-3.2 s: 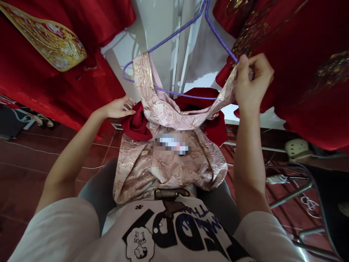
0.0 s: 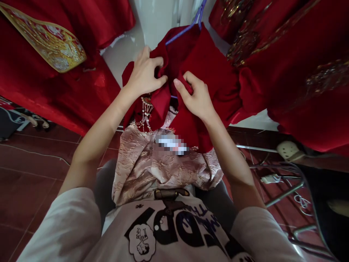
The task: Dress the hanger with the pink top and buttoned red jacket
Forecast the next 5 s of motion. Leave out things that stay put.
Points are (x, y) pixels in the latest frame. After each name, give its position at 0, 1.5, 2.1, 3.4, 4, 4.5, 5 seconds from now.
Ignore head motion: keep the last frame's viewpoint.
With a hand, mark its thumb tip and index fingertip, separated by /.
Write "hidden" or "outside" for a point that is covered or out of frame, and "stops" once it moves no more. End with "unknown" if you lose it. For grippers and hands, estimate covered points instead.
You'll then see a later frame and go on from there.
red jacket with ornate buttons: (183, 84) (181, 90) (181, 91) (181, 89) (179, 88) stops
left hand: (168, 80)/(164, 76) (181, 105)/(181, 104) (181, 108)/(183, 109) (183, 120)/(189, 101) (153, 108)/(158, 107) (154, 108)/(160, 105) (156, 110)/(162, 107)
right hand: (173, 80)/(180, 89) (184, 102)/(182, 94) (183, 106)/(182, 94) (211, 121)/(216, 109) (167, 119)/(175, 110) (167, 113)/(167, 103) (168, 112)/(168, 102)

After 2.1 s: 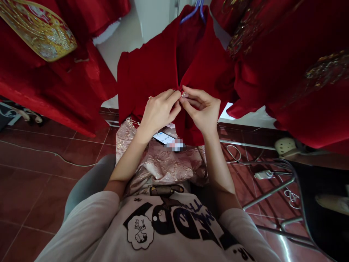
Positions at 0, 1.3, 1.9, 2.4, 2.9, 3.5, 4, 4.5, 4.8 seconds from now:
left hand: (177, 103)/(180, 103) (179, 115)/(186, 95) (149, 102)/(154, 102) (149, 103)/(156, 99) (152, 104)/(158, 101) (155, 108)/(158, 103) (153, 108)/(157, 106) (151, 108)/(152, 104) (152, 111)/(154, 109)
right hand: (180, 100)/(178, 88) (208, 116)/(213, 104) (163, 114)/(171, 105) (164, 107)/(163, 97) (164, 106)/(165, 96) (162, 104)/(160, 100) (161, 106)/(158, 104) (170, 122)/(169, 110) (183, 118)/(182, 113)

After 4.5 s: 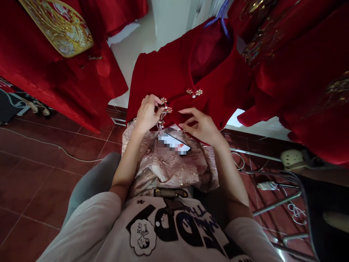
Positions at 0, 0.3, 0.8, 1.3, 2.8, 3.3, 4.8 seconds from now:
left hand: (160, 109)/(162, 106) (161, 113)/(163, 111) (159, 130)/(167, 130) (160, 128)/(166, 128) (165, 129)/(166, 127) stops
right hand: (179, 124)/(179, 113) (193, 121)/(192, 116) (186, 131)/(188, 126) (171, 127)/(178, 127) (172, 126)/(173, 125) (171, 125)/(173, 124) (175, 129)/(174, 126)

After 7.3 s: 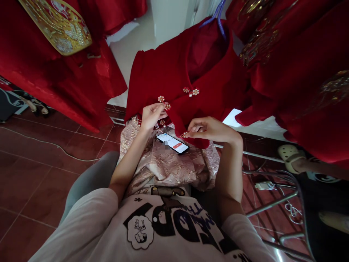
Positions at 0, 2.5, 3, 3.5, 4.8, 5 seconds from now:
pink brocade top: (170, 162) (173, 129) (174, 129) (174, 129) (171, 145) (173, 151)
red jacket with ornate buttons: (184, 82) (200, 70) (188, 102) stops
purple wire hanger: (216, 17) (216, 17) (216, 15) (219, 11) (213, 15) (213, 15)
left hand: (163, 104)/(169, 106) (132, 53)/(136, 60) unknown
right hand: (184, 137)/(189, 135) (231, 69)/(232, 83) (241, 73)/(242, 78) (249, 70)/(247, 74) unknown

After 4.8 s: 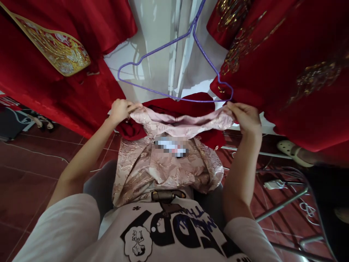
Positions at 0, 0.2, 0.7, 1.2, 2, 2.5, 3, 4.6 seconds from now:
pink brocade top: (170, 149) (171, 155) (173, 153) (173, 156) (172, 155) (170, 140) (168, 136) (168, 137)
left hand: (138, 103)/(130, 112) (157, 117)/(154, 120) (193, 112)/(189, 113) (189, 122)/(187, 121) (201, 125)/(198, 126) (145, 79)/(142, 85) unknown

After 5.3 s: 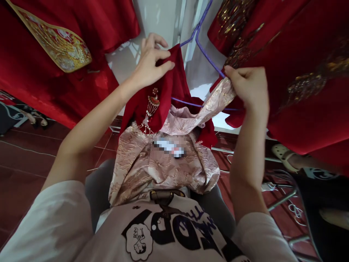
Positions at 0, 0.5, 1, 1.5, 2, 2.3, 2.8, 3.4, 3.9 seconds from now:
pink brocade top: (170, 138) (169, 161) stops
red jacket with ornate buttons: (166, 91) (166, 88) (180, 84) (182, 85) (181, 87) stops
left hand: (173, 67)/(161, 71) (158, 71)/(147, 80) (164, 76)/(150, 81) (164, 78)/(159, 80) (175, 80)/(176, 77) (188, 99)/(187, 93) (184, 97)/(182, 95) (185, 101)/(183, 100) (183, 106)/(184, 103)
right hand: (224, 69)/(229, 84) (185, 100)/(194, 104) (247, 75)/(250, 62) (228, 97)/(231, 88) (178, 94)/(185, 82) (179, 97)/(184, 88) (186, 99)/(185, 93) (186, 101)/(188, 93) (190, 98)/(188, 93)

